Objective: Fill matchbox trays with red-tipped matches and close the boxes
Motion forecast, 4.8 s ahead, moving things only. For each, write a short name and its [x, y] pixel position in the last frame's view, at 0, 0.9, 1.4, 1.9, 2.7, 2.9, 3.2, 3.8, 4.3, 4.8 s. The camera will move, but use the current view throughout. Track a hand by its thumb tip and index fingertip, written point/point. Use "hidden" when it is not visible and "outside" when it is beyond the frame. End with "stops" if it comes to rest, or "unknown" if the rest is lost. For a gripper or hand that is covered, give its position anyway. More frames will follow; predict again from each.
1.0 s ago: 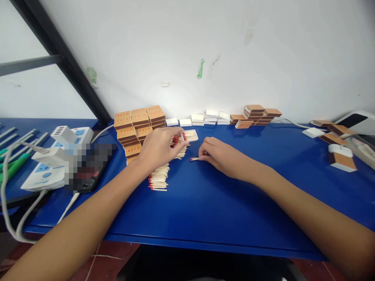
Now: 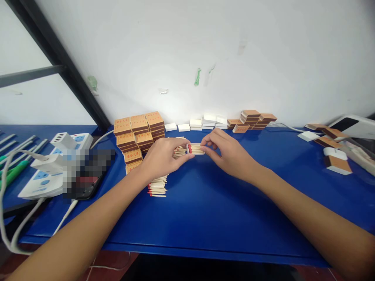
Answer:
white matchbox tray: [196, 149] [200, 158] [198, 155] [197, 152] [195, 150] [194, 147] [190, 140] stops
orange-brown matchbox sleeve: [241, 128] [240, 127] [240, 127] [239, 130] [218, 137] [215, 139] [210, 141] [207, 141] stops
left hand: [195, 155]/[192, 146] [197, 164]/[196, 155] [194, 161]/[193, 151] [193, 158]/[192, 150] [191, 156]/[190, 146] [190, 154]/[188, 144] [188, 146]/[184, 139] [191, 149]/[187, 139] stops
right hand: [204, 148]/[202, 147] [209, 119]/[208, 122] [241, 123]/[240, 124] [239, 129]/[242, 129] [223, 133]/[219, 132] [219, 144]/[218, 133] [214, 148]/[213, 139] [211, 151]/[209, 141] [213, 146]/[208, 137] [211, 146]/[208, 137]

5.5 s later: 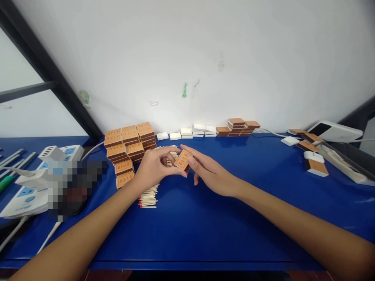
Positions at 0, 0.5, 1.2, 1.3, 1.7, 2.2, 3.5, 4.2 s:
orange-brown matchbox sleeve: [183, 160] [185, 156] [133, 143] [133, 145] [134, 147] stops
white matchbox tray: [162, 136] [162, 136] [162, 136] [162, 136] [162, 136] [162, 136] [171, 155] [167, 149]
left hand: [188, 172]/[182, 153] [183, 166]/[180, 156] [131, 149]/[129, 139] [130, 150]/[128, 140] [142, 153]/[143, 142] [166, 150]/[168, 153] [171, 163]/[167, 154] [164, 156]/[160, 152]
right hand: [187, 158]/[179, 144] [189, 164]/[184, 149] [195, 157]/[193, 154] [197, 156]/[194, 154] [197, 156]/[194, 156] [184, 141]/[183, 141] [178, 159]/[176, 161] [150, 207]/[154, 208]

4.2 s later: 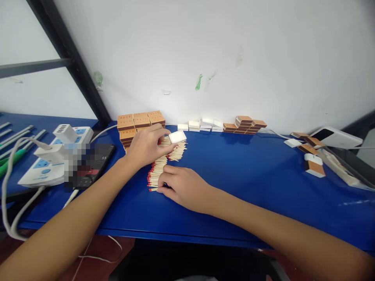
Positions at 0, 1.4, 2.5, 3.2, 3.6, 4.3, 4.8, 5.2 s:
white matchbox tray: [178, 137] [184, 152] [182, 146] stops
pinch of red-tipped matches: [155, 190] [186, 155] hidden hidden hidden hidden hidden hidden
pinch of red-tipped matches: hidden hidden [158, 188] [184, 153] hidden hidden hidden hidden
pinch of red-tipped matches: hidden hidden hidden hidden hidden [158, 185] [185, 152] hidden
left hand: [174, 143]/[170, 139] [180, 158]/[180, 149] [178, 152]/[175, 143] [181, 156]/[179, 145] [178, 152]/[176, 143] [178, 152]/[176, 143] [181, 157]/[179, 145] [178, 153]/[176, 145]
right hand: [159, 188]/[162, 190] [190, 154]/[191, 154] [163, 186]/[167, 185] [189, 150]/[190, 151] [168, 178]/[168, 177] [164, 182]/[168, 181] [189, 148]/[191, 148] [174, 167]/[174, 167]

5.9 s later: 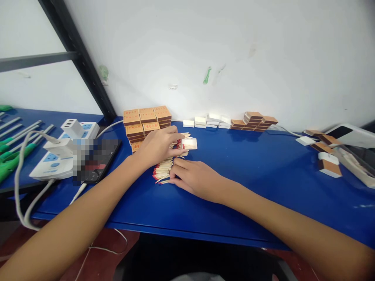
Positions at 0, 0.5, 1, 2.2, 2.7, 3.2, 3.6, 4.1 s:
pinch of red-tipped matches: [165, 182] [190, 146] [191, 149] hidden hidden hidden hidden hidden
pinch of red-tipped matches: hidden hidden hidden hidden hidden [167, 186] [169, 181] [176, 175]
right hand: [170, 181]/[174, 180] [197, 146]/[198, 147] [194, 145]/[196, 146] [169, 178]/[171, 178] [174, 179]/[177, 179] [174, 183]/[175, 182] [175, 180]/[178, 180] [184, 173]/[186, 175]

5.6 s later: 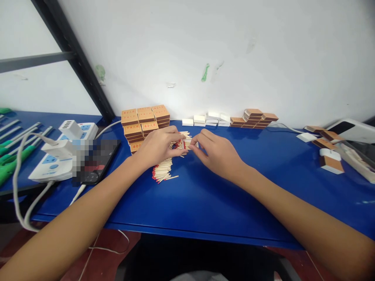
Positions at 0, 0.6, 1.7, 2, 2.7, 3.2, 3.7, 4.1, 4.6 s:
pinch of red-tipped matches: hidden [163, 182] [163, 184] [164, 184] [166, 185] [190, 144] hidden hidden hidden
pinch of red-tipped matches: hidden hidden hidden hidden hidden [165, 180] [164, 181] [167, 178] [189, 144]
right hand: [192, 146]/[192, 148] [169, 180]/[172, 180] [168, 183]/[172, 181] [168, 184]/[173, 182] [170, 183]/[175, 182] [195, 143]/[196, 144] [170, 182]/[171, 179] [174, 175]/[177, 175] [196, 144]/[195, 144]

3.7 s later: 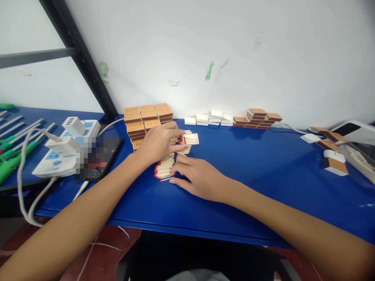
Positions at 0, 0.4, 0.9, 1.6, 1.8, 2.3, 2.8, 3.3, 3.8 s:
pinch of red-tipped matches: [166, 179] [169, 177] [192, 143] hidden hidden hidden hidden hidden hidden
pinch of red-tipped matches: hidden hidden hidden [163, 179] [163, 178] [190, 143] [190, 143] hidden hidden
right hand: [172, 180]/[173, 177] [176, 173]/[179, 173] [198, 143]/[198, 143] [170, 176]/[171, 176] [170, 176]/[172, 176] [196, 144]/[196, 144] [196, 144]/[196, 144] [169, 177]/[169, 176] [168, 177]/[170, 176]

